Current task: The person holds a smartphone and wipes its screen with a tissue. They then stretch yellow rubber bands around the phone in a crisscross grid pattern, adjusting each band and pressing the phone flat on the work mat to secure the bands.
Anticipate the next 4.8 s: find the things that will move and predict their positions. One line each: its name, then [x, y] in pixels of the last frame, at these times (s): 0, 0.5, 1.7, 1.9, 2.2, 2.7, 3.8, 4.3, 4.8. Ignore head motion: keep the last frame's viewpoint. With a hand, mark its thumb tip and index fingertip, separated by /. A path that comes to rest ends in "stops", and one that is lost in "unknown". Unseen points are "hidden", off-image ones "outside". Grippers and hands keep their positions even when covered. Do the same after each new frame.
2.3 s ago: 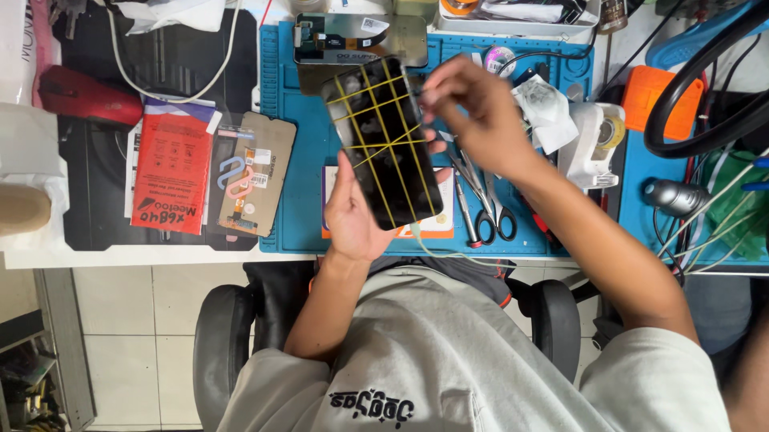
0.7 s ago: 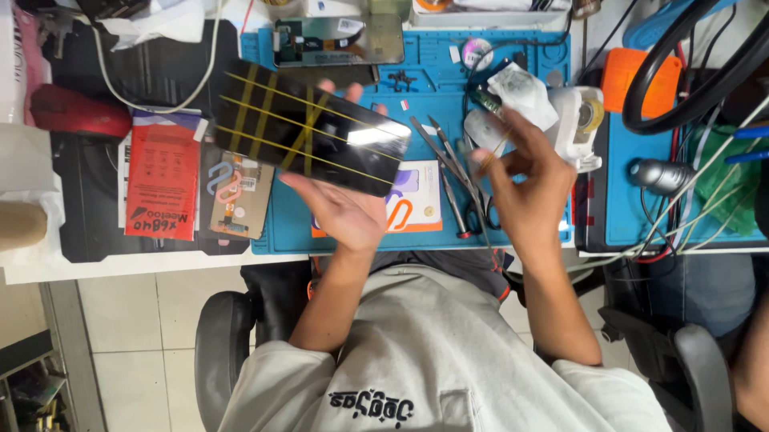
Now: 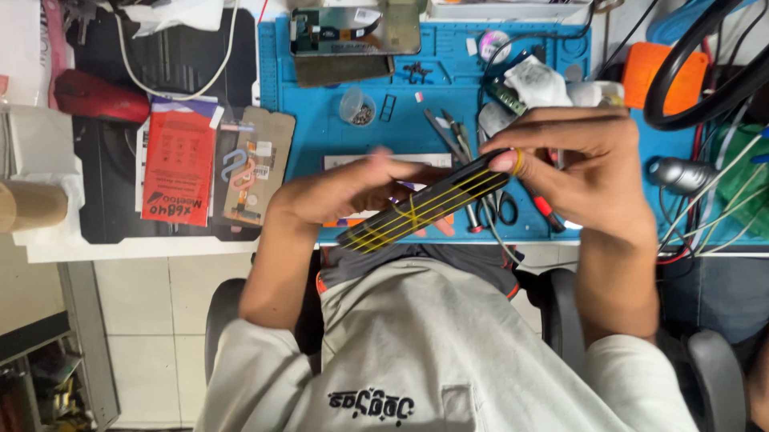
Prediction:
black smartphone: [423, 202] [443, 187] [432, 149] [451, 157] [444, 159] [402, 206] [346, 179] [350, 160] [370, 154]
yellow rubber band: [517, 162] [459, 179] [522, 134] [501, 103] [449, 148] hidden hidden hidden hidden
left hand: [375, 141]/[456, 175] [434, 163]/[433, 197] [382, 167]/[442, 106] [418, 176]/[433, 101] [420, 186]/[425, 130] [386, 193]/[417, 170] [303, 172]/[355, 158] [309, 142]/[367, 143] [334, 131]/[396, 137]
right hand: [499, 159]/[498, 146] [462, 198]/[456, 60] [547, 104]/outside [466, 156]/[568, 6] [446, 138]/[434, 123] [496, 85]/[466, 78] unknown

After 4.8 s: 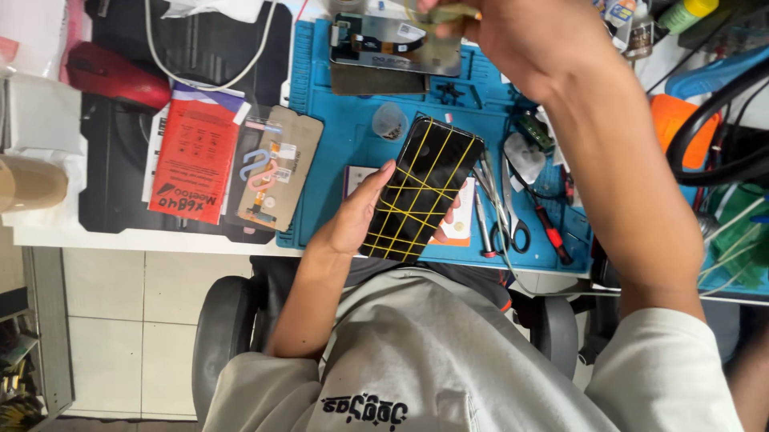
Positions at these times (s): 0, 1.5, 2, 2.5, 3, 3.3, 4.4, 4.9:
black smartphone: [422, 190] [470, 208] [475, 212] [469, 208] [433, 227] [422, 213] [401, 180] [402, 222]
yellow rubber band: [454, 12] [545, 153] [533, 201] [502, 214] [482, 223] [475, 206] hidden hidden
pale green charging cable: [506, 258] [506, 258] [506, 258] [506, 258] [506, 258] [506, 258] [508, 260] [540, 242]
left hand: [389, 163]/[449, 175] [413, 188]/[505, 180] [438, 237]/[481, 181] [456, 224]/[461, 197] [449, 215]/[466, 206] [461, 172]/[458, 182] [382, 154]/[428, 147] [399, 260]/[426, 189]
right hand: outside [627, 182]/[674, 81] [497, 230]/[674, 68] [496, 200]/[474, 193] [498, 254]/[489, 202] [483, 243]/[485, 167] [505, 183]/[521, 172] [526, 198]/[521, 182]

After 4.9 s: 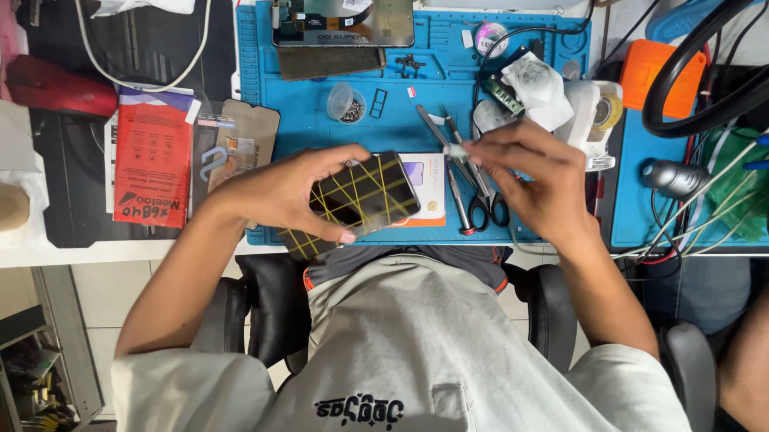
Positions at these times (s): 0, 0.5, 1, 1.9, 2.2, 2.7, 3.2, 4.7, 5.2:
black smartphone: [351, 204] [356, 228] [358, 231] [359, 224] [362, 216] [373, 185] [375, 184] [379, 185] [384, 187]
pale green charging cable: [509, 210] [449, 220] [442, 227] [440, 218] [441, 210] [456, 172] [482, 178] [514, 192] [514, 192]
left hand: [349, 245]/[376, 166] [358, 254]/[394, 193] [364, 256]/[403, 201] [387, 245]/[433, 170] [388, 235]/[430, 165] [400, 207]/[417, 149] [397, 219]/[419, 139] [347, 226]/[331, 137] [322, 175]/[320, 148]
right hand: [478, 164]/[469, 146] [468, 220]/[462, 208] [461, 227]/[457, 213] [463, 223]/[459, 209] [464, 216]/[456, 200] [460, 202]/[456, 157] [508, 174]/[507, 164] [390, 105]/[372, 92] [396, 103]/[394, 95]

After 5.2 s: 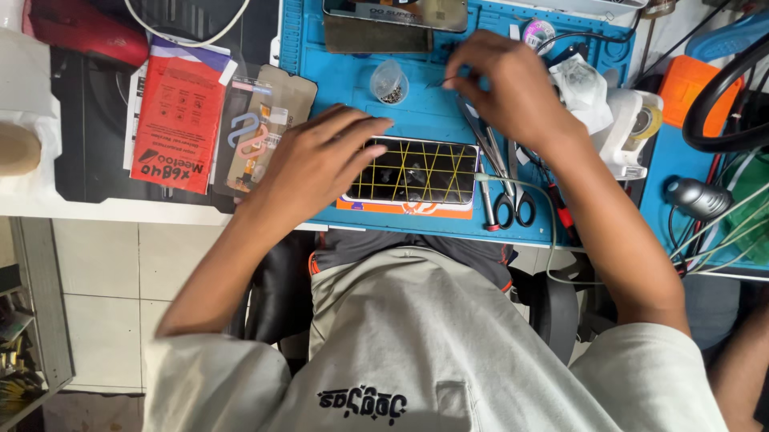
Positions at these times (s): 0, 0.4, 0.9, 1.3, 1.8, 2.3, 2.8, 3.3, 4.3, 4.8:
black SIM tray: [437, 84] [527, 105] [550, 147] [550, 152] [491, 174] [415, 204] [393, 219] [390, 221] [395, 217] [374, 235]
small pink and white SIM card: hidden hidden hidden hidden [543, 188] [414, 215] [376, 237] [374, 236] [385, 228] [369, 234]
left hand: [380, 149]/[383, 121] [448, 101]/[452, 93] [459, 88]/[474, 82] [489, 93]/[494, 79] [512, 184]/[512, 173] [402, 217]/[401, 202] [373, 233]/[375, 219] [374, 231]/[374, 219] [384, 219]/[380, 212] [365, 230]/[365, 222]
right hand: [455, 86]/[456, 77] [548, 114]/[549, 102] [600, 170]/[605, 154] [596, 180]/[600, 163] [525, 202]/[532, 191] [421, 234]/[425, 220] [393, 242]/[395, 228] [383, 245]/[388, 232] [392, 237]/[394, 226] [377, 252]/[377, 244]

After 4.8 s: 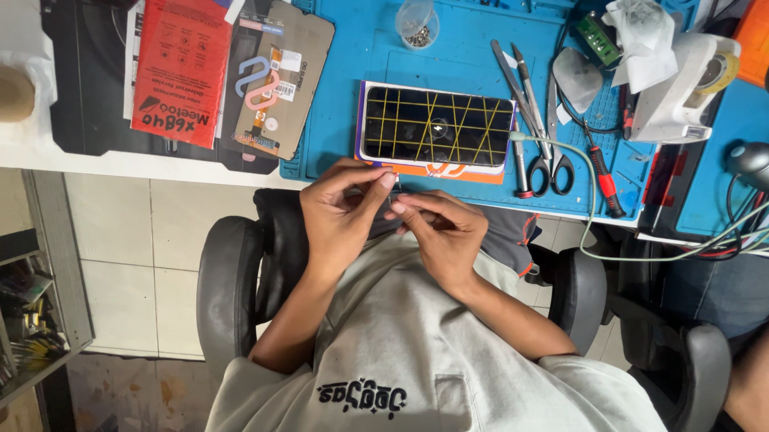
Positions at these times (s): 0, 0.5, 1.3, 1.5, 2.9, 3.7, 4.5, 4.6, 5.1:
small pink and white SIM card: [395, 179] [386, 174] [380, 196] [381, 202] [386, 195] [385, 187] [382, 186] [383, 188] [395, 201]
left hand: [389, 179]/[389, 169] [360, 157]/[366, 114] [358, 191]/[385, 143] [359, 194]/[384, 148] [370, 171]/[403, 123] [372, 175]/[377, 147] [380, 193]/[376, 184] [380, 193]/[378, 183] [391, 201]/[392, 192]
right hand: [401, 205]/[401, 196] [395, 199]/[392, 190] [389, 214]/[389, 204] [388, 217]/[388, 206] [390, 212]/[390, 201] [392, 212]/[392, 203] [411, 219]/[412, 211] [407, 217]/[408, 208] [405, 218]/[407, 204]

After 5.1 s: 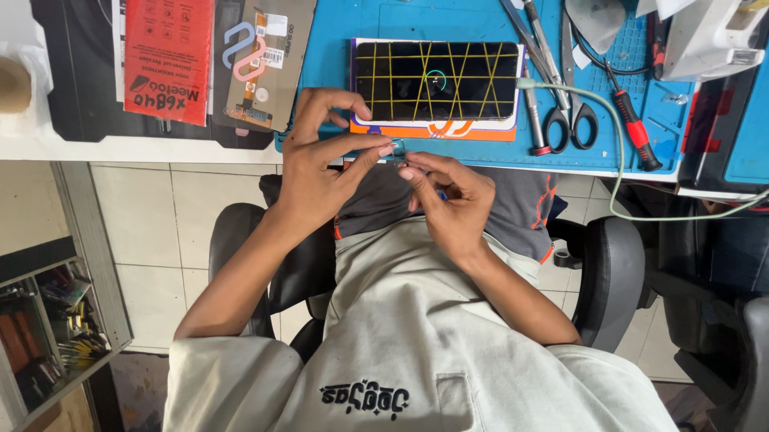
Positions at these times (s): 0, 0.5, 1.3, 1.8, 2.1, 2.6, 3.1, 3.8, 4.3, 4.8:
black SIM tray: [399, 154] [399, 167] [382, 142] [379, 132] [380, 128] [373, 119] [366, 113] hidden hidden hidden
small pink and white SIM card: [392, 146] [397, 157] [381, 132] [377, 123] [377, 118] [373, 113] hidden hidden hidden hidden
left hand: [387, 149]/[387, 136] [393, 155]/[390, 144] [368, 123]/[370, 107] [371, 104]/[369, 44] [365, 114]/[375, 38] [355, 110]/[376, 28] [352, 108]/[365, 11] [349, 102]/[363, 3] [361, 105]/outside [375, 102]/outside
right hand: [407, 172]/[409, 156] [410, 177]/[411, 164] [392, 160]/[392, 150] [390, 153]/[389, 142] [387, 147]/[388, 136] [374, 135]/[379, 124] [376, 124]/[399, 77] [370, 103]/outside [433, 110]/outside [457, 105]/outside

